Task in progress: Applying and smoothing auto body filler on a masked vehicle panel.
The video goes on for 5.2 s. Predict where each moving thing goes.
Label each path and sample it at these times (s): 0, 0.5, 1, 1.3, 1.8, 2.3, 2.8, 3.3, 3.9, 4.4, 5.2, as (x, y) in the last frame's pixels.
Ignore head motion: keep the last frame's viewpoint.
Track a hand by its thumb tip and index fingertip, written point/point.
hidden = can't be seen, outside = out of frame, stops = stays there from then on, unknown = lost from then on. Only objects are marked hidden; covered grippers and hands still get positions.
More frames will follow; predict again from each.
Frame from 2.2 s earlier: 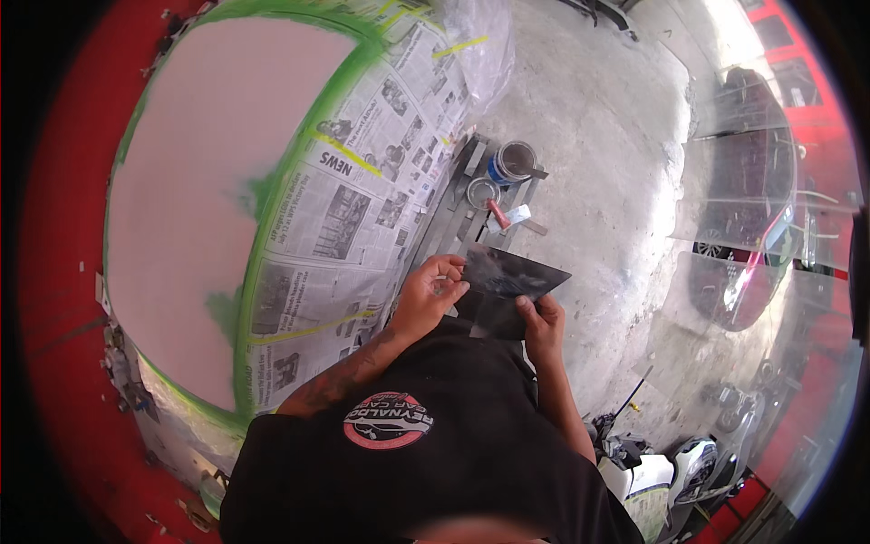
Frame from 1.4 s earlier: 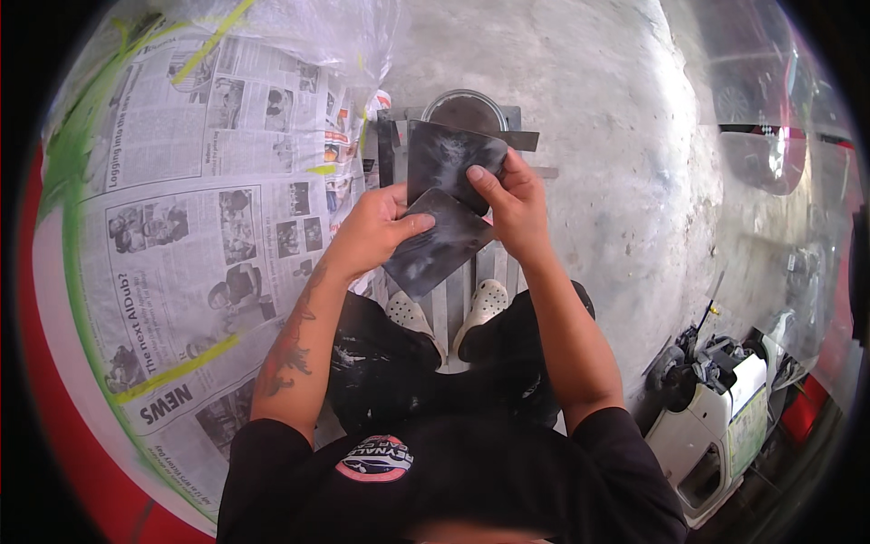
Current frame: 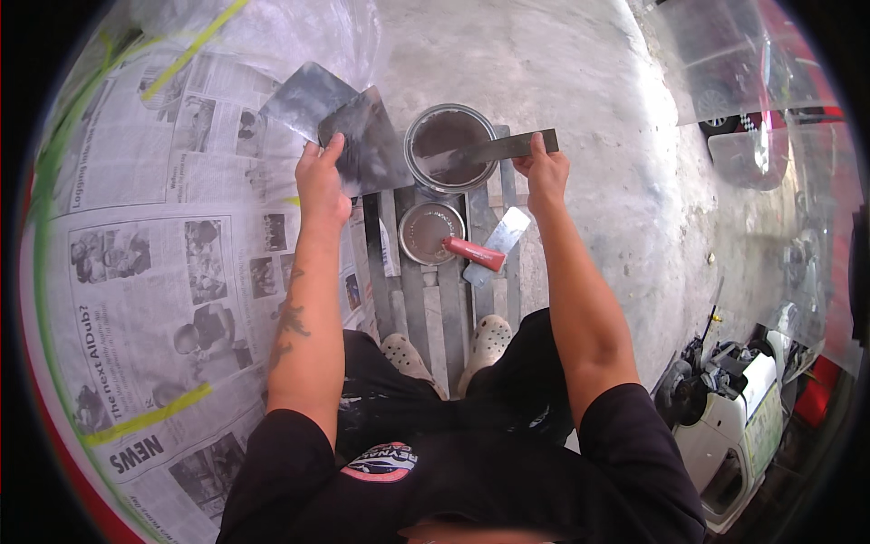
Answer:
square metal mixing plate: (367, 143) (392, 138) (417, 135) (415, 133) (419, 129) (429, 121) (406, 116) (417, 126) (422, 118) (424, 113) (387, 100)
metal spreader with dark grip edge: (307, 103) (344, 92) (372, 84) (369, 82) (370, 80) (367, 85) (342, 87) (363, 84) (361, 81) (356, 82) (319, 93)
long flat metal stir stick: (506, 147) (526, 149) (559, 138) (566, 135) (570, 128) (531, 87) (483, 145) (573, 117) (581, 94) (549, 66) (489, 149)
left hand: (340, 135)/(340, 128) (370, 127)/(364, 129) (400, 122)/(392, 125) (398, 122)/(389, 128) (401, 119)/(392, 132) (404, 115)/(401, 117) (376, 112)/(374, 120) (397, 117)/(387, 129) (404, 114)/(396, 113) (398, 110)/(391, 119) (355, 97)/(370, 83)
right hand: (536, 132)/(523, 145) (601, 144)/(588, 152) (664, 142)/(650, 141) (671, 139)/(655, 136) (658, 124)/(638, 111) (549, 56)/(557, 83) (496, 131)/(499, 139) (673, 107)/(655, 100) (676, 83)/(657, 66) (607, 37)/(594, 29) (480, 259)/(482, 250)

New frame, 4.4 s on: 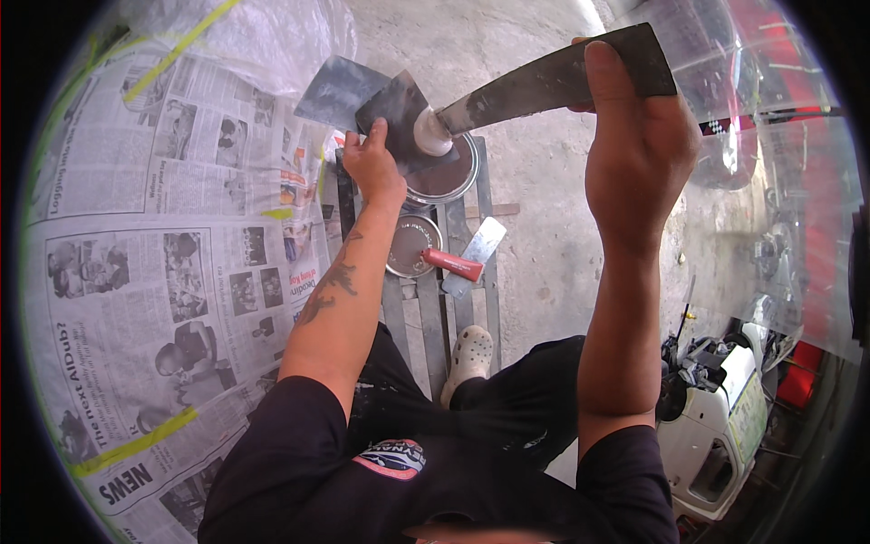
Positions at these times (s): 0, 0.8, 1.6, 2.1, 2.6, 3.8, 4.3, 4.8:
square metal mixing plate: (405, 125) (370, 111) (412, 113) (488, 169) (507, 185) (519, 193) (515, 192) (512, 189)
metal spreader with dark grip edge: (339, 92) (303, 102) (351, 77) (452, 95) (474, 103) (485, 107) (477, 106) (474, 101)
long flat metal stir stick: (551, 82) (470, 161) stops
red hardener tube: (453, 264) (441, 259) (518, 222) (566, 164) (568, 170) (556, 176) stops
left hand: (379, 121)/(372, 131) (338, 108)/(353, 94) (379, 106)/(386, 101) (468, 140)/(474, 137) (491, 153)/(494, 149) (500, 159)/(501, 157) (499, 159)/(503, 154) (496, 158)/(500, 149)
right hand: (603, 56)/(589, 48) (457, 270)/(459, 261) (546, 246)/(536, 226) (592, 195)/(592, 176) (587, 191)/(588, 181) (584, 184)/(580, 177) stops

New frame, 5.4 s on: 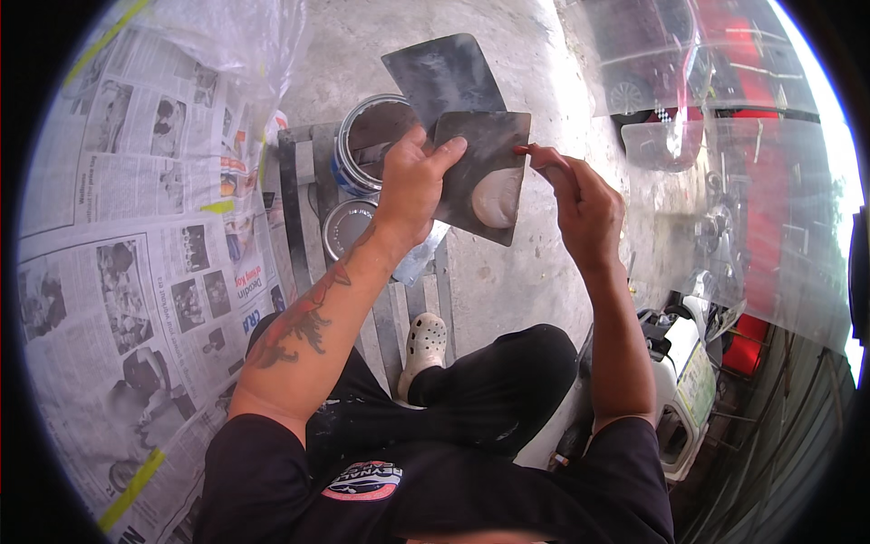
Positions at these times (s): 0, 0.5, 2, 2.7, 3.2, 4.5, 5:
square metal mixing plate: (481, 174) (482, 179) (486, 181) (466, 144) (387, 107) hidden hidden
metal spreader with dark grip edge: (442, 78) (450, 75) (456, 81) (418, 51) hidden hidden hidden
red hardener tube: (555, 167) (550, 176) (557, 178) (431, 242) (386, 248) hidden hidden
left hand: (464, 141)/(465, 130) (463, 144)/(465, 128) (470, 150)/(471, 131) (439, 116)/(440, 107) (341, 72)/(360, 63) unknown
right hand: (553, 167)/(549, 161) (549, 175)/(548, 168) (555, 176)/(547, 165) (439, 252)/(436, 227) (395, 250)/(395, 235) unknown

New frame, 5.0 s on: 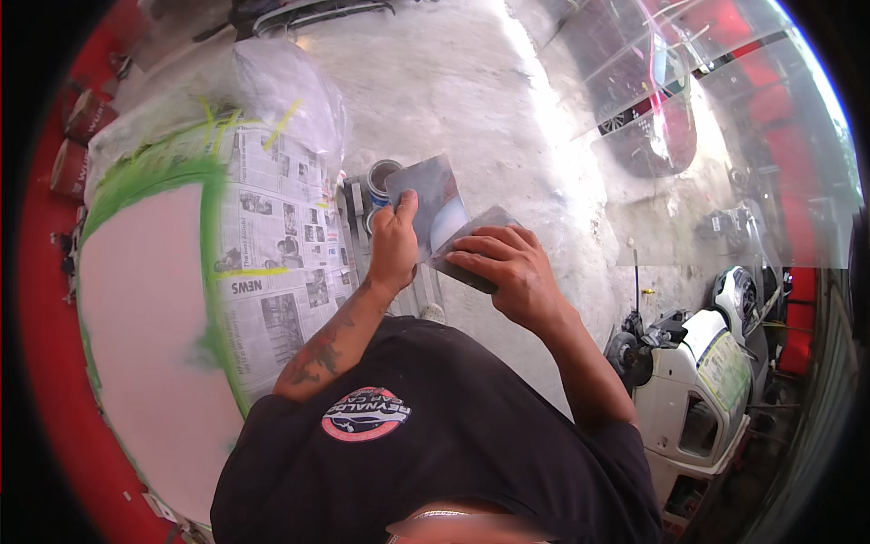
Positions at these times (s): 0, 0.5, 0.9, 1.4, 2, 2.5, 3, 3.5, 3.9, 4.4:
square metal mixing plate: (427, 207) (460, 223) (452, 218) (420, 194) (434, 198) (445, 199) (411, 170) (435, 209) (450, 215) (452, 214)
metal spreader with dark grip edge: (478, 249) (515, 252) (527, 237) (517, 286) (475, 255) (487, 243) (519, 252) (528, 225) (496, 228) (505, 243)
left hand: (404, 185)/(425, 203) (426, 202)/(453, 198) (420, 197)/(446, 212) (388, 182)/(417, 177) (414, 218)/(431, 200) (423, 216)/(459, 211) (368, 165)/(411, 155) (397, 197)/(433, 192) (430, 199)/(448, 222) (404, 198)/(441, 191)
right hand: (494, 274)/(456, 256) (519, 266)/(502, 232) (539, 260)/(521, 221) (513, 310)/(498, 294) (509, 274)/(479, 241) (514, 263)/(490, 234) (520, 280)/(501, 266) (515, 255)/(511, 224) (510, 252)/(474, 233) (510, 259)/(496, 225)

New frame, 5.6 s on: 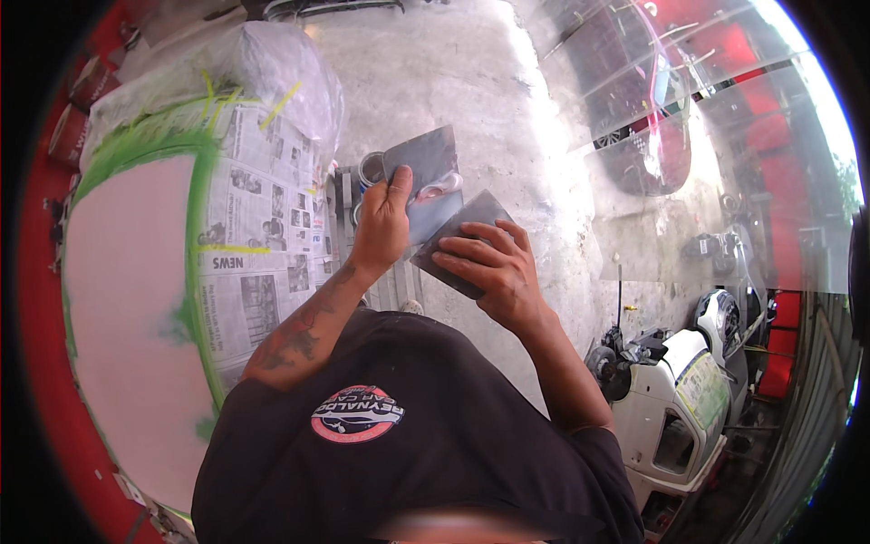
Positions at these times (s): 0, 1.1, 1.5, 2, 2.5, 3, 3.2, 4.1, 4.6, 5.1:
square metal mixing plate: (423, 184) (433, 201) (402, 180) (415, 180) (421, 183) (425, 187) (413, 185) (428, 202) (398, 180) (399, 189)
metal spreader with dark grip edge: (465, 243) (474, 215) (497, 253) (478, 221) (489, 211) (488, 208) (463, 226) (496, 186) (479, 253) (468, 225)
left hand: (406, 166)/(427, 175) (412, 174)/(442, 202) (363, 169)/(400, 162) (383, 186)/(418, 174) (392, 199)/(429, 195) (400, 205)/(439, 194) (378, 186)/(422, 179) (396, 178)/(415, 206) (362, 169)/(398, 164) (363, 182)/(392, 174)
right hand: (479, 268)/(446, 251) (491, 235)/(458, 213) (489, 281)/(467, 260) (494, 249)/(467, 206) (496, 244)/(473, 204) (494, 237)/(469, 199) (491, 247)/(457, 211) (505, 210)/(479, 178) (476, 274)/(454, 253) (475, 250)/(464, 218)

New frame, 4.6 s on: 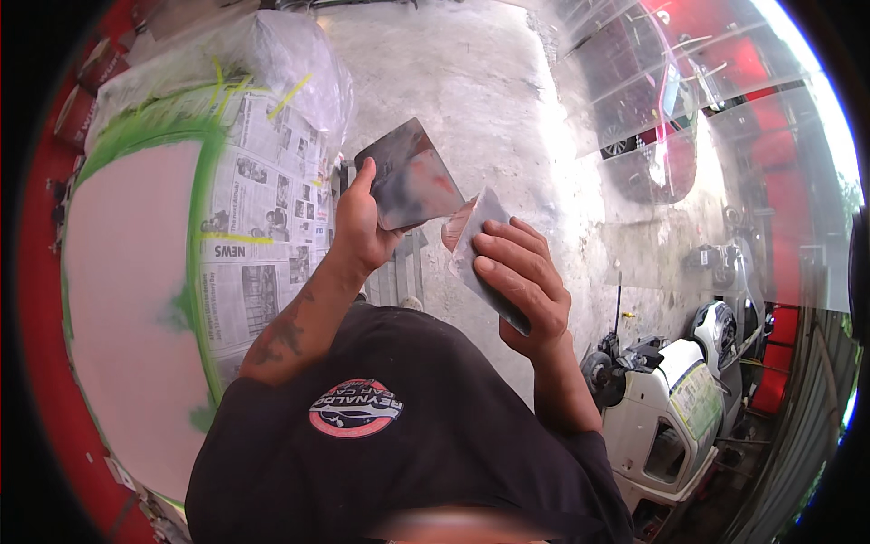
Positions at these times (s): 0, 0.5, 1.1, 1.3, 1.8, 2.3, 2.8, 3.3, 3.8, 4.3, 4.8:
square metal mixing plate: (409, 175) (410, 185) (381, 149) (410, 181) (405, 170) (419, 175) (420, 175) (394, 185) (384, 186) (385, 196) (401, 206)
metal spreader with dark grip edge: (489, 253) (477, 224) (471, 253) (492, 249) (441, 235) (456, 229) (452, 216) (462, 225) (447, 252) (436, 249) (470, 219)
left hand: (373, 162)/(410, 159) (374, 175)/(404, 169) (345, 144)/(377, 139) (372, 166)/(413, 162) (375, 183)/(418, 179) (396, 196)/(430, 191) (396, 198)/(432, 195) (355, 178)/(407, 170) (341, 180)/(387, 175) (362, 183)/(384, 194) (357, 189)/(392, 178)
right hand: (485, 274)/(465, 252) (484, 250)/(474, 217) (477, 284)/(444, 267) (472, 265)/(474, 234) (478, 250)/(446, 213) (493, 248)/(458, 210) (492, 242)/(459, 206) (469, 247)/(445, 207) (466, 252)/(451, 220) (456, 278)/(413, 260) (486, 240)/(460, 201)

